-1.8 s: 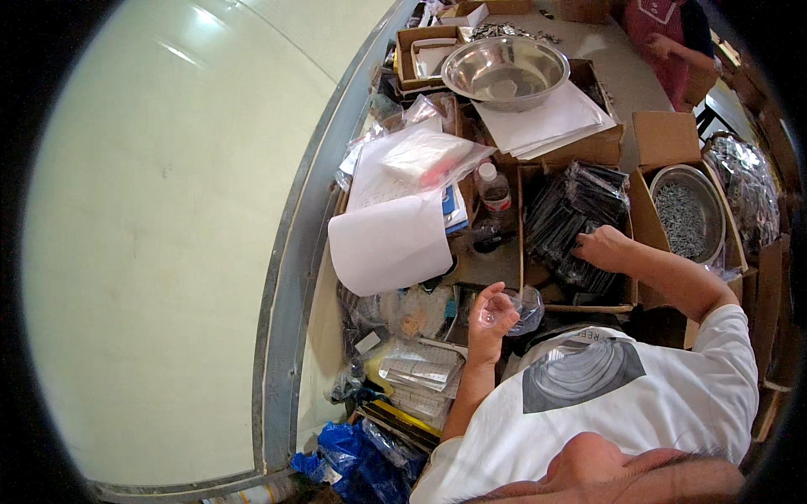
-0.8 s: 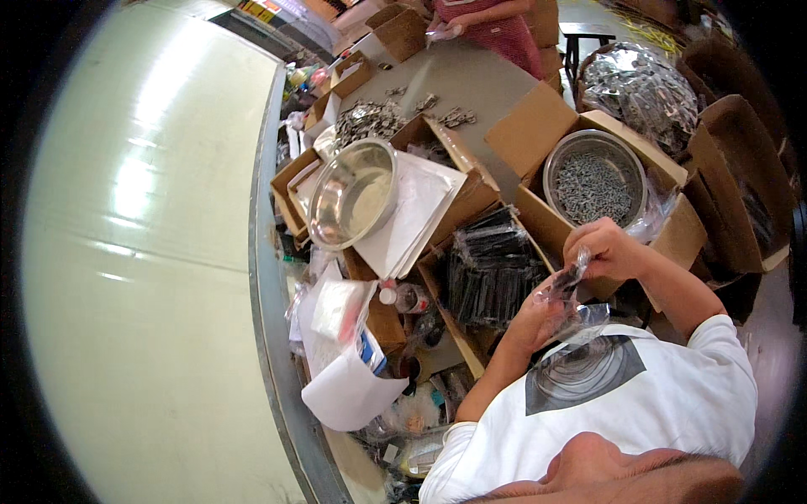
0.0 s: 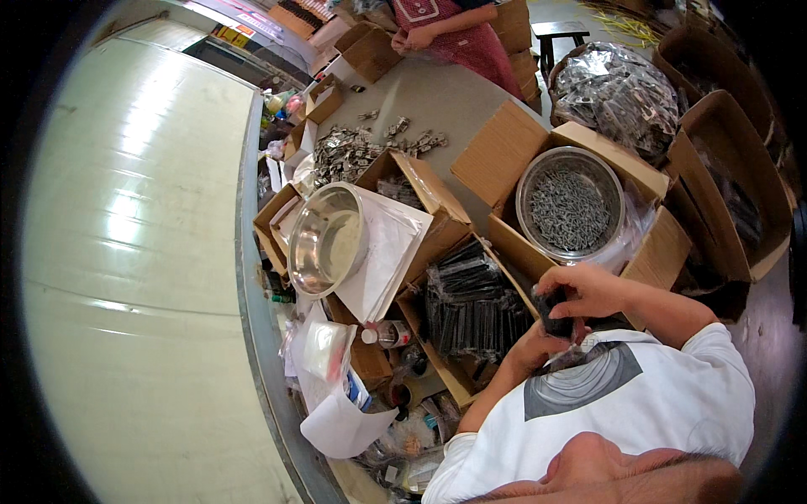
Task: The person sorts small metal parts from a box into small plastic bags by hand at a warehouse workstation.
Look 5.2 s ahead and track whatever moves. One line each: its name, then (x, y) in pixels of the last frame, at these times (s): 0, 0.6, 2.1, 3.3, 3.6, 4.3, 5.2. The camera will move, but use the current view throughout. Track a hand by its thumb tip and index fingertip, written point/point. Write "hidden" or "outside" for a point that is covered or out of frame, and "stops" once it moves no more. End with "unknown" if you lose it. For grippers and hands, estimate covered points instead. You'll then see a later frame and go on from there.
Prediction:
small clear plastic bag: (564, 338) (556, 344) (547, 331) (553, 318) (557, 287) (573, 290) hidden
wrapped black metal handles: (556, 311) hidden (552, 334) (557, 328) (559, 295) (572, 294) hidden
left hand: (563, 349)/(580, 317) (551, 335)/(562, 270) (550, 332)/(561, 288) (557, 326)/(571, 273) (548, 285)/(554, 270) (559, 282)/(556, 281) (594, 261)/(591, 251)
right hand: (556, 319)/(541, 293) (557, 339)/(549, 330) (594, 186)/(568, 179) (574, 318)/(569, 306) (574, 289)/(574, 279) (591, 287)/(593, 278) (690, 234)/(697, 228)

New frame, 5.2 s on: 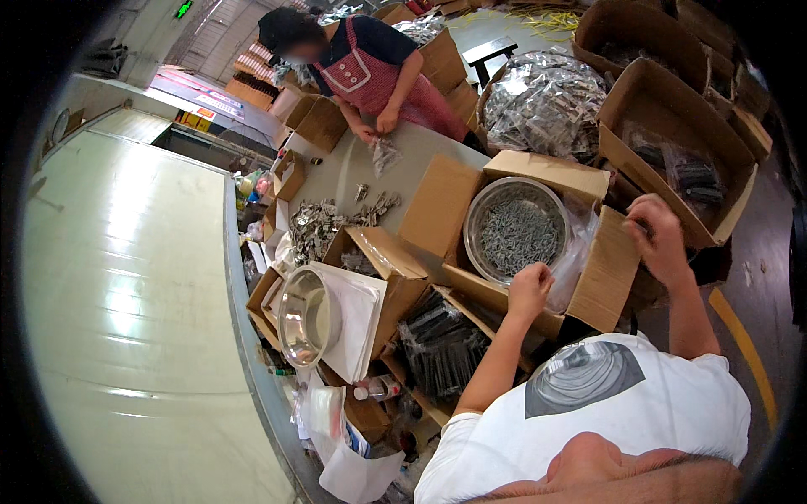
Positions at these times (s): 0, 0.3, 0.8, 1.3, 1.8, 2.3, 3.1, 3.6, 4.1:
small clear plastic bag: hidden (553, 294) (507, 360) (470, 396) (461, 418) (454, 416) (474, 426) (466, 433) (466, 417)
left hand: (552, 278)/(547, 270) (546, 298)/(538, 301) (504, 360)/(502, 365) (473, 397)/(474, 399) (456, 415)/(458, 410) (471, 410)/(462, 409) (459, 417)/(467, 401) (456, 422)/(455, 420) (484, 422)/(447, 392)
right hand: (630, 227)/(636, 219) (563, 298)/(552, 274) (521, 342)/(502, 326) (495, 383)/(477, 374) (478, 407)/(459, 402) (468, 417)/(457, 419) (466, 422)/(462, 416) (477, 418)/(474, 413) (489, 422)/(485, 418)

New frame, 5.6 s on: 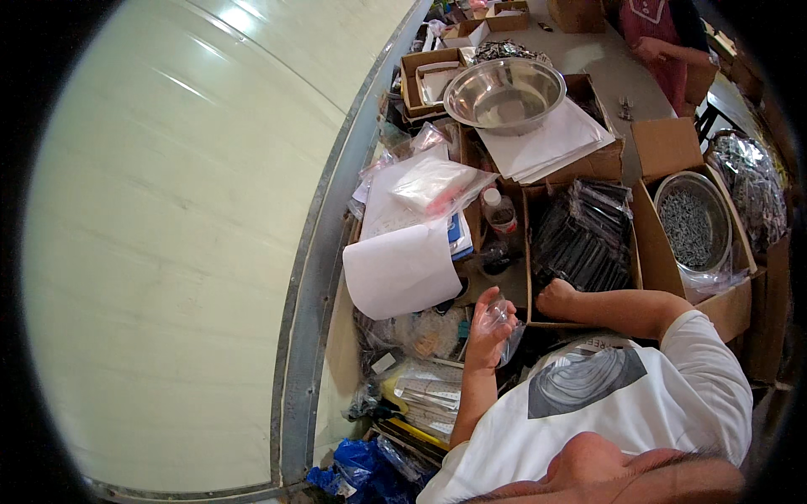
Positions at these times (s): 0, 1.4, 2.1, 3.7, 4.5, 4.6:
small clear plastic bag: (504, 331) (660, 307) (659, 302) (668, 298) stops
left hand: (508, 328)/(497, 288) (666, 325)/(677, 274) (664, 311)/(665, 266) stops
right hand: (550, 308)/(549, 306) (679, 247)/(676, 228) (714, 220)/(701, 208) (704, 232)/(695, 204) (704, 221)/(693, 204) (702, 222)/(692, 204)

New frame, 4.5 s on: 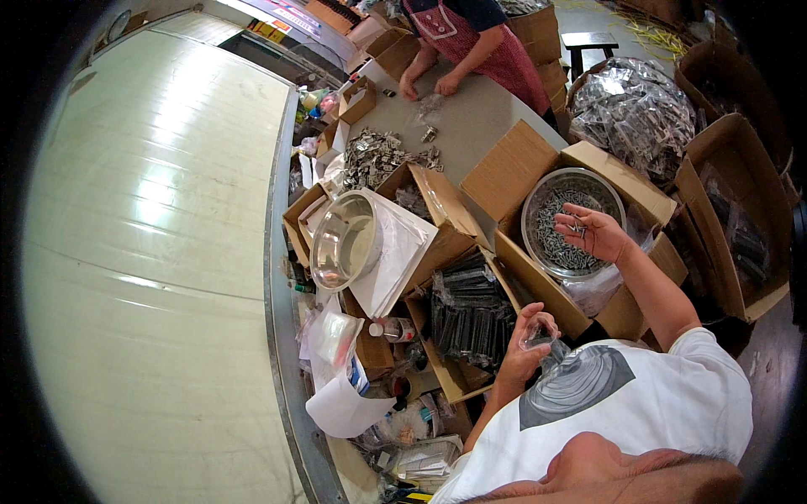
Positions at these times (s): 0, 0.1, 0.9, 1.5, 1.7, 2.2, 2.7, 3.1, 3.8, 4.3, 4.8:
small clear plastic bag: (545, 341) (545, 341) (545, 343) (554, 332) (554, 336) (549, 345) (549, 318) (547, 329) (652, 236) hidden hidden
wrapped black metal handles: (552, 350) (552, 350) (553, 351) (555, 346) (557, 346) (553, 351) (550, 323) (592, 298) (666, 245) hidden hidden
handful of silver screws: (577, 227) (576, 229) (583, 232) (553, 267) (538, 325) hidden hidden hidden hidden hidden hidden
left hand: (549, 350)/(542, 303) (549, 350)/(542, 303) (550, 350)/(541, 305) (563, 339)/(554, 296) (559, 341)/(554, 302) (537, 347)/(560, 302) (530, 315)/(530, 308) (546, 316)/(544, 316) (567, 284)/(565, 283) (597, 291)/(593, 277) (611, 291)/(610, 283)
right hand: (580, 218)/(564, 205) (580, 220)/(565, 205) (584, 209)/(570, 207) (554, 240)/(533, 257) (536, 307)/(513, 316) (559, 342)/(554, 331) (560, 312)/(561, 302) (560, 323)/(560, 317) (682, 231)/(695, 231) (662, 246)/(670, 239) (632, 237)/(638, 243)

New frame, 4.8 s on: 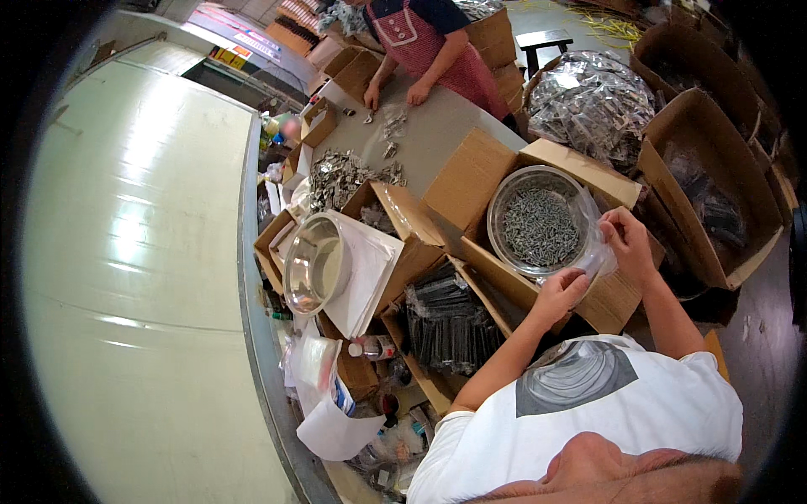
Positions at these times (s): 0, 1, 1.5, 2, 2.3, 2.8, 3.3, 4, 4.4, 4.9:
small clear plastic bag: (595, 252) (482, 318) (459, 344) (425, 393) (422, 419) (425, 419) (461, 393) (476, 366) (481, 349) (501, 336)
wrapped black metal handles: hidden hidden hidden hidden hidden hidden (426, 338) (435, 349) (475, 350) (500, 338)
left hand: (586, 282)/(585, 274) (502, 339)/(506, 339) (482, 362)/(486, 368) (418, 415)/(417, 416) (413, 432)/(416, 434) (412, 428)/(415, 421) (442, 403)/(447, 396) (468, 373)/(465, 362) (478, 357)/(472, 334) (499, 342)/(495, 319)
right hand: (601, 226)/(608, 231) (511, 338)/(504, 327) (479, 349)/(475, 348) (446, 370)/(443, 365) (476, 368)/(469, 361) (446, 354)/(433, 343) (439, 337)/(434, 335) (434, 353)/(433, 348) (486, 296)/(483, 288) (557, 236)/(552, 229)

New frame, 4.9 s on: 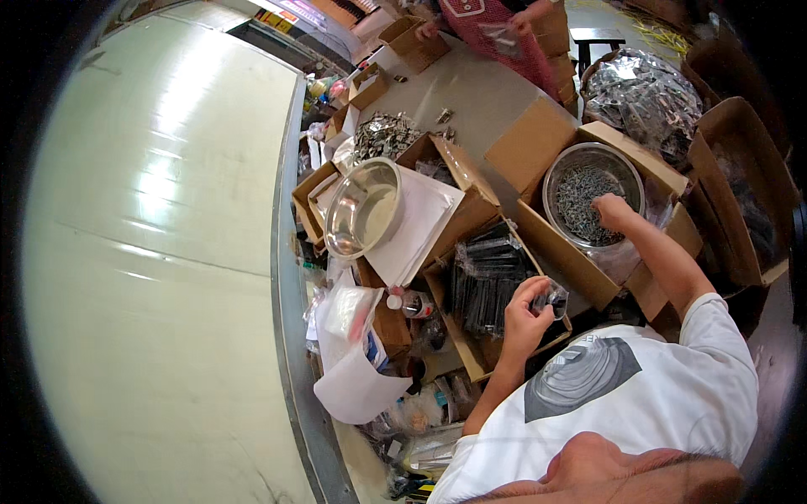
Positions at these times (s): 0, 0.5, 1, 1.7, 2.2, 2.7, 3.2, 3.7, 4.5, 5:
small clear plastic bag: (551, 300) (575, 297) (578, 296) (581, 294) (582, 291) (567, 295) (570, 285) (579, 276) (633, 234) hidden
wrapped black metal handles: (550, 302) (563, 300) (571, 300) (574, 298) (577, 295) (574, 291) (570, 287) (576, 281) (644, 233) hidden
handful of silver screws: hidden (603, 191) (600, 194) (598, 200) (597, 210) (570, 286) hidden hidden hidden hidden
left hand: (548, 306)/(547, 282) (560, 305)/(562, 278) (567, 303)/(567, 280) (570, 303)/(569, 278) (572, 301)/(570, 275) (576, 292)/(568, 269) (576, 290)/(573, 271) (565, 284)/(561, 278) (584, 254)/(577, 250) (643, 245)/(643, 232)
right hand: (604, 218)/(599, 210) (613, 177)/(594, 176) (606, 195)/(588, 179) (601, 196)/(584, 183) (596, 196)/(583, 200) (577, 287)/(561, 290) (590, 305)/(586, 295) (599, 276)/(598, 260) (668, 225)/(669, 216) (710, 200)/(712, 197)

